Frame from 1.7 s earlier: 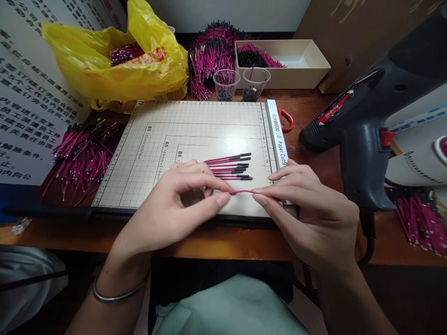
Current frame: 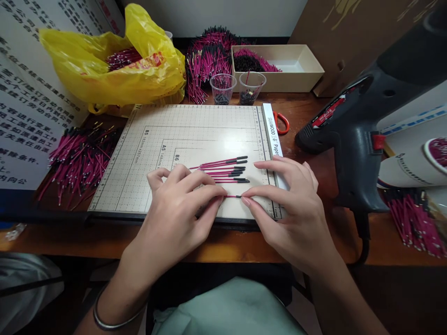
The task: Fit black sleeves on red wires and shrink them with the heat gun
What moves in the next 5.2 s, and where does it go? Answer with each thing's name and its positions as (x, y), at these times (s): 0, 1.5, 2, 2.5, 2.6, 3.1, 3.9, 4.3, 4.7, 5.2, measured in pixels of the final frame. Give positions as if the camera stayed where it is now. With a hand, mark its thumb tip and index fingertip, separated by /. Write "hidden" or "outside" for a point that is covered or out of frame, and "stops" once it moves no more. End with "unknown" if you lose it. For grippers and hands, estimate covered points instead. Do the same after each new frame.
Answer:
red wire with black sleeve: (228, 196) (224, 209) (232, 215) (231, 211) (230, 201) (228, 198) (242, 191) (231, 192) stops
left hand: (218, 195)/(227, 197) (239, 208)/(231, 218) (236, 215)/(218, 230) (224, 209)/(221, 214) (214, 210)/(213, 198) (212, 198)/(220, 191) (240, 203)/(244, 189) (251, 230)/(243, 184) (247, 226)/(247, 189) (245, 226)/(247, 190)
right hand: (251, 193)/(244, 198) (248, 205)/(250, 214) (248, 210)/(253, 222) (248, 208)/(251, 218) (246, 202)/(246, 210) (255, 193)/(249, 191) (265, 187)/(262, 177) (260, 206)/(260, 185) (256, 215)/(254, 192) (257, 217)/(254, 194)

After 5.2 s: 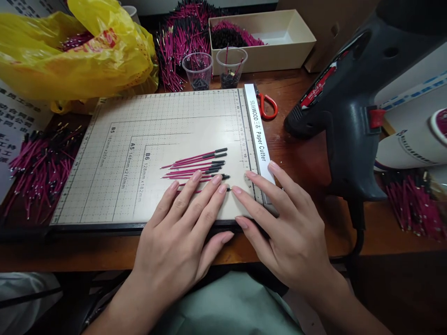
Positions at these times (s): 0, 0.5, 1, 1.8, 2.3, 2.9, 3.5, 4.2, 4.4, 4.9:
red wire with black sleeve: (210, 190) (222, 189) (220, 192) (216, 193) (219, 193) (217, 193) (217, 194) (218, 194) (215, 194) (214, 194)
left hand: (226, 226)/(226, 186) (214, 183)/(219, 184) (213, 185)/(216, 191) (215, 191)/(219, 191) (213, 188)/(218, 194) (207, 188)/(214, 192) (207, 188)/(213, 196) (212, 190)/(214, 191) (215, 179)/(213, 180) (207, 190)/(211, 190)
right hand: (240, 214)/(234, 190) (241, 215)/(234, 191) (243, 215)/(234, 192) (242, 218)/(233, 193) (242, 219)/(234, 195) (243, 220)/(233, 196) (242, 221)/(231, 196) (240, 219)/(236, 189) (230, 217)/(237, 177) (229, 230)/(233, 197)

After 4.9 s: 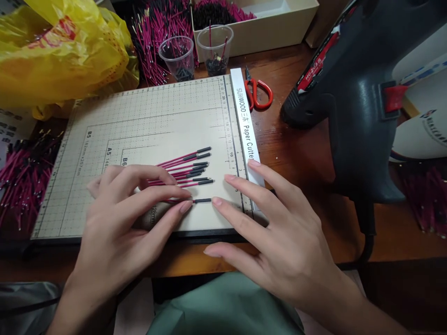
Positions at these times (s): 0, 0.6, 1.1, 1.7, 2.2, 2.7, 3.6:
right hand: (210, 242)/(216, 203) (209, 237)/(214, 203) (211, 235)/(215, 202) (215, 231)/(214, 202) (210, 242)/(211, 206) (215, 233)/(213, 201) (219, 226)/(216, 208)

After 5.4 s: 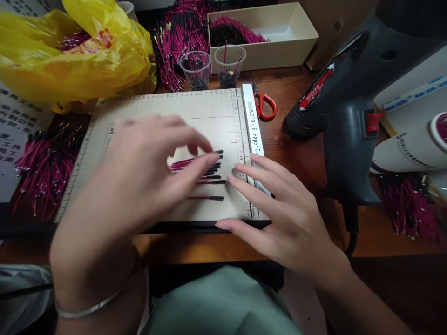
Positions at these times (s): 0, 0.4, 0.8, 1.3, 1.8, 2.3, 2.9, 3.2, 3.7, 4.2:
red wire with black sleeve: (200, 197) (200, 197) (200, 197) (200, 197) (202, 194) (208, 189) (216, 197) (201, 194) (206, 189) (206, 195)
left hand: (222, 158)/(210, 159) outside/(204, 11) (206, 166)/(202, 175) (200, 174)/(197, 184) (204, 187)/(201, 183) (199, 190)/(208, 195) (203, 211)/(213, 200) (206, 202)/(211, 195) (208, 198)/(211, 193) (211, 207)/(211, 202)
right hand: (219, 217)/(229, 183) (222, 215)/(229, 184) (221, 216)/(230, 189) (231, 202)/(227, 197) (220, 191)/(220, 196) (222, 192)/(213, 195) (235, 203)/(217, 202) (233, 197)/(207, 202) (232, 190)/(214, 192) (229, 197)/(216, 205)

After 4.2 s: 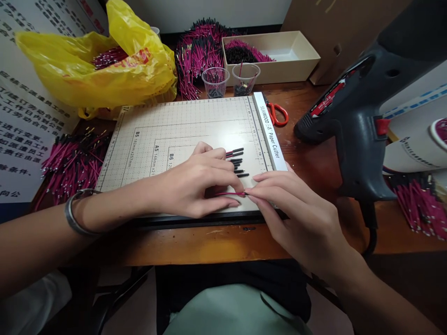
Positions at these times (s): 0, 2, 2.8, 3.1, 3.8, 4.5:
right hand: (257, 195)/(247, 201) (262, 198)/(249, 205) (268, 199)/(253, 203) (268, 198)/(252, 201) (258, 196)/(247, 196) (255, 193)/(241, 192)

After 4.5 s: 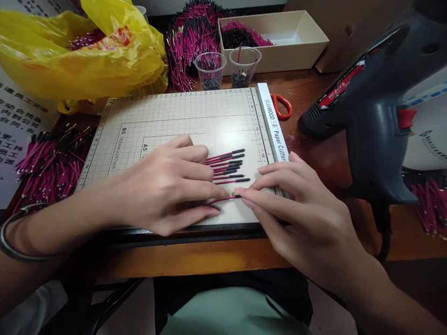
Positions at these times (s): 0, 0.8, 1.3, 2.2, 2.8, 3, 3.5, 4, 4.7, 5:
red wire with black sleeve: (228, 198) (238, 196) (238, 194) (235, 196) (235, 194) (235, 195) (235, 196) (233, 198) (230, 199) (230, 199)
red wire with black sleeve: (225, 181) (225, 181) (225, 181) (225, 181) (225, 181) (225, 181) (225, 181) (225, 181) (231, 182) (234, 183)
left hand: (220, 209)/(230, 202) (222, 198)/(238, 193) (219, 202)/(229, 199) (235, 191)/(230, 197) (235, 190)/(235, 193) (233, 189)/(232, 193) (233, 191)/(232, 195) (233, 191)/(231, 197) (232, 181)/(229, 185) (234, 181)/(230, 188)
right hand: (256, 197)/(239, 197) (260, 206)/(254, 201) (262, 202)/(256, 195) (251, 219)/(256, 202) (250, 218)/(253, 198) (250, 220)/(255, 198) (249, 224)/(254, 200) (245, 238)/(251, 200) (250, 215)/(261, 188) (246, 220)/(257, 192)

